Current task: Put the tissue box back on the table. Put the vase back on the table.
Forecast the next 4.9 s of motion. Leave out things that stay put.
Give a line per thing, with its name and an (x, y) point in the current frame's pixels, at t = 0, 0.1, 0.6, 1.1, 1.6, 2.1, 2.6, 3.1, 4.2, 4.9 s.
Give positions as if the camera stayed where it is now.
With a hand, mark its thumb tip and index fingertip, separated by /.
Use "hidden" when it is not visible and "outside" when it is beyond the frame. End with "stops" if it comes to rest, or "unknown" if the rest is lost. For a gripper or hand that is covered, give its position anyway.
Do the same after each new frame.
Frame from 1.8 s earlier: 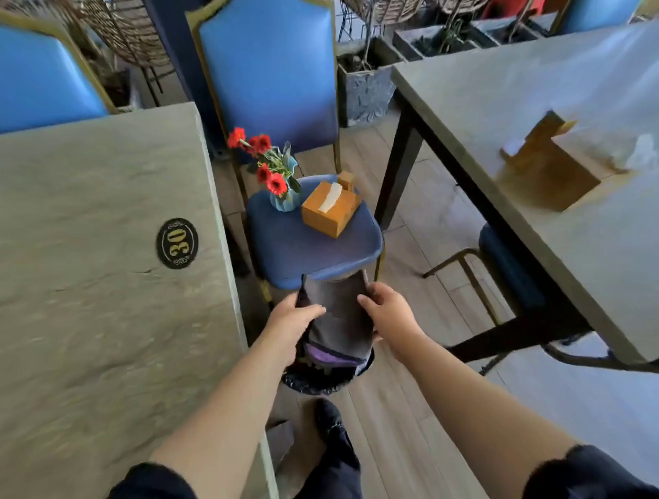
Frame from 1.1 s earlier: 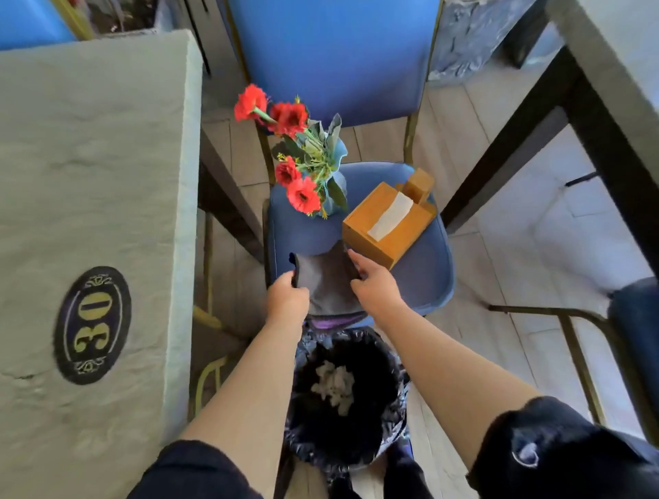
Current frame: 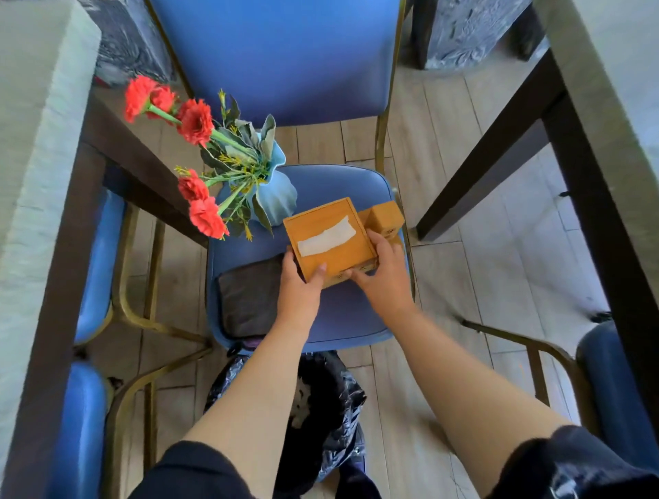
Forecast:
wooden tissue box: (335, 243) (334, 242) (335, 269) outside outside outside outside outside outside outside
left hand: (325, 260)/(297, 243) (322, 260)/(301, 245) (303, 309)/(280, 278) outside unknown
right hand: (347, 271)/(368, 231) (344, 270)/(364, 232) (337, 329)/(382, 274) unknown

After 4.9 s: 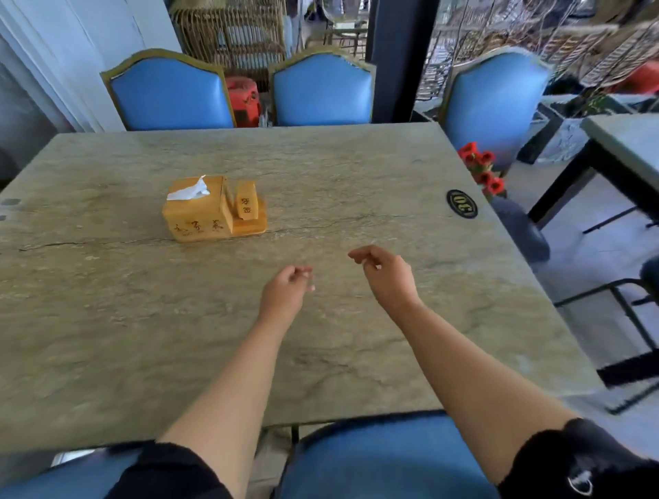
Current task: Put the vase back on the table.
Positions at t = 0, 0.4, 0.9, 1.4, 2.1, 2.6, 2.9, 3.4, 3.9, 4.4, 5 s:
blue vase with red flowers: (483, 180) (483, 180) (483, 180) (483, 180) (483, 180) (492, 184) (526, 162) (595, 150) (535, 183) (394, 199) (327, 197)
left hand: (305, 271)/(314, 269) (468, 264)/(490, 258) (538, 225)/(554, 220) (525, 201)/(537, 195) (487, 218)/(472, 210) (480, 217)/(467, 204) (507, 197)/(497, 183) (559, 189)/(557, 173) (501, 225)/(509, 207) (384, 239)/(383, 216) (333, 257)/(307, 244)
right hand: (370, 262)/(350, 254) (559, 288)/(536, 279) (611, 247)/(600, 243) (566, 200)/(560, 192) (492, 207)/(490, 190) (483, 204)/(479, 187) (511, 186)/(509, 169) (558, 184)/(556, 161) (502, 217)/(496, 188) (380, 230)/(380, 202) (322, 226)/(327, 196)

